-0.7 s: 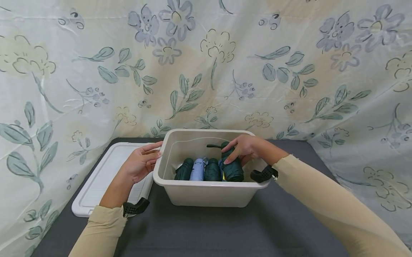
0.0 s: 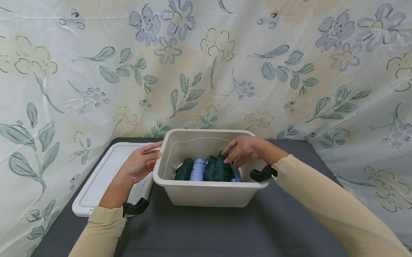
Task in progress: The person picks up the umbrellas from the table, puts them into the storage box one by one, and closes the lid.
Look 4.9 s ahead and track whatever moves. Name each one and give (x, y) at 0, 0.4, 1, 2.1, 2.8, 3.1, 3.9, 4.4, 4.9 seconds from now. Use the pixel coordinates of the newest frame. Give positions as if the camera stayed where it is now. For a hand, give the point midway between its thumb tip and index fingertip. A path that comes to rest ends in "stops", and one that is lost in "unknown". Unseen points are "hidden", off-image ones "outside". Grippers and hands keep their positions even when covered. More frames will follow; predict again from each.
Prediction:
white box lid with gray handle: (114, 178) (114, 178) (114, 178) (114, 178) (114, 178) (114, 178) (119, 170) stops
left hand: (163, 148) (162, 148) (152, 151) (128, 166) (124, 167) stops
right hand: (226, 158) (227, 149) (235, 147) (254, 175) (258, 187) stops

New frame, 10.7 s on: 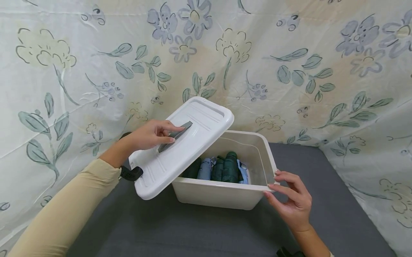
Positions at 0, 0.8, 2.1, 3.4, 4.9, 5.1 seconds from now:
white box lid with gray handle: (177, 139) (204, 145) (219, 148) (221, 154) stops
left hand: (180, 136) (208, 142) (224, 147) (227, 152) (226, 152) (221, 150)
right hand: (269, 191) (270, 191) (281, 189) (271, 188) stops

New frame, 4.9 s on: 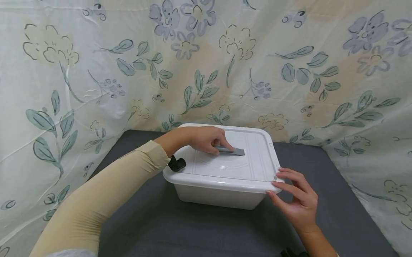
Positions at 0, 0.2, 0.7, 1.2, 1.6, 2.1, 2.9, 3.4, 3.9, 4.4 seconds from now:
left hand: (227, 152) (223, 150) (199, 135) (190, 136) (193, 137) unknown

